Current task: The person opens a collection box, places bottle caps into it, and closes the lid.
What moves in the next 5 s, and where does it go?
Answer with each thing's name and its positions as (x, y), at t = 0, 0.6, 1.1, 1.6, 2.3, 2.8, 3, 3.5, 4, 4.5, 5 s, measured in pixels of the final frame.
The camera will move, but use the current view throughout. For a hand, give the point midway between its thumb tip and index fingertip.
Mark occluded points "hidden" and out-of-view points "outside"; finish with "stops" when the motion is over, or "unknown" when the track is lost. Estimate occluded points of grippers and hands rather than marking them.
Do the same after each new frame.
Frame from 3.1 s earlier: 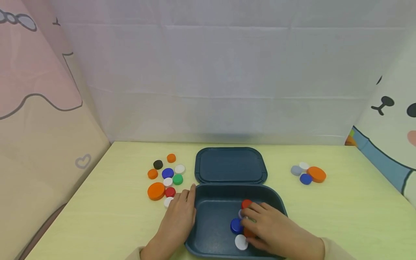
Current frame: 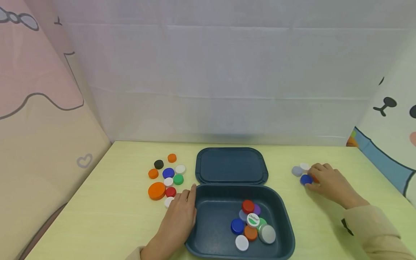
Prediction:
blue bottle cap: (306, 179) (295, 179) (273, 182) (252, 195) (238, 214) (219, 210) stops
right hand: (306, 182) (294, 181) (274, 184) (251, 197) (243, 214) (244, 214) (247, 210) (261, 189) (279, 180) (290, 175) (297, 172)

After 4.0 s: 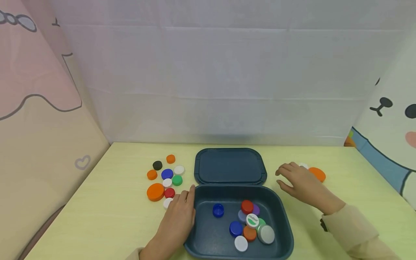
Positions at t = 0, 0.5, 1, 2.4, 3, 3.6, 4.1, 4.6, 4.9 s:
pale lavender-blue bottle cap: (295, 171) (295, 171) (296, 170) (296, 171) (290, 172) (272, 177) (252, 195) (240, 211) (239, 213)
right hand: (277, 180) (288, 175) (295, 172) (296, 171) (291, 173) (274, 179) (252, 195) (241, 211) (239, 216)

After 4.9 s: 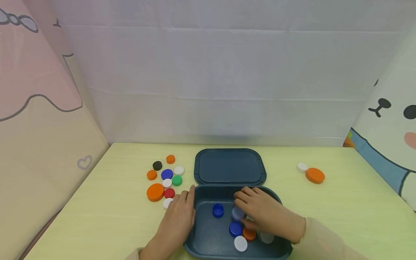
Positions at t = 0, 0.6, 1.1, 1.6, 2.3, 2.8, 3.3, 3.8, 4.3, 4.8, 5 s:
right hand: (238, 215) (237, 217) (244, 212) (262, 190) (288, 178) (306, 173) (313, 175) (315, 177) (316, 179) (314, 177) (312, 177)

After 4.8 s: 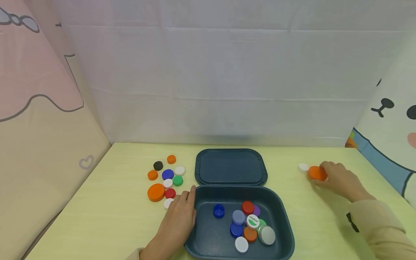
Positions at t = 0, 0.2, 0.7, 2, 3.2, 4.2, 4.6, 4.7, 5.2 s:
large orange cap: (317, 173) (315, 173) (301, 175) (243, 211) (228, 236) stops
right hand: (316, 178) (314, 177) (301, 180) (241, 213) (228, 234) (266, 184) (281, 175) (284, 173) (300, 169)

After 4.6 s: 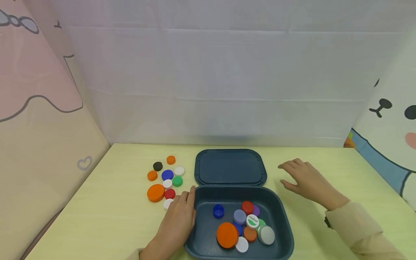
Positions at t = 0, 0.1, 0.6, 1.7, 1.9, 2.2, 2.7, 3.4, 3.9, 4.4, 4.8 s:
white bottle cap: (303, 168) (303, 168) (303, 168) (303, 168) (303, 169) (302, 169) (288, 173) (269, 191) (264, 208) (265, 212) (266, 214)
right hand: (280, 175) (284, 173) (300, 169) (302, 170) (302, 170) (301, 171) (290, 175) (270, 193) (264, 209) (265, 214) (263, 213)

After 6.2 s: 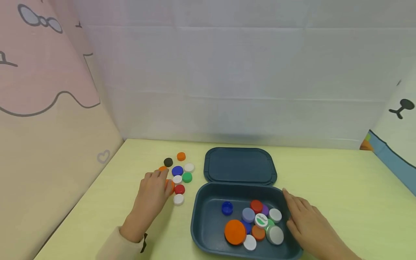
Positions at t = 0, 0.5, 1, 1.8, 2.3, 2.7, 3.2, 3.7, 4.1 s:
large orange cap: (170, 186) (167, 187) (167, 187) (166, 181) (186, 179) (207, 189) (223, 207) (221, 212) (222, 212)
left hand: (169, 179) (165, 189) (164, 191) (163, 184) (184, 185) (205, 195) (220, 211) stops

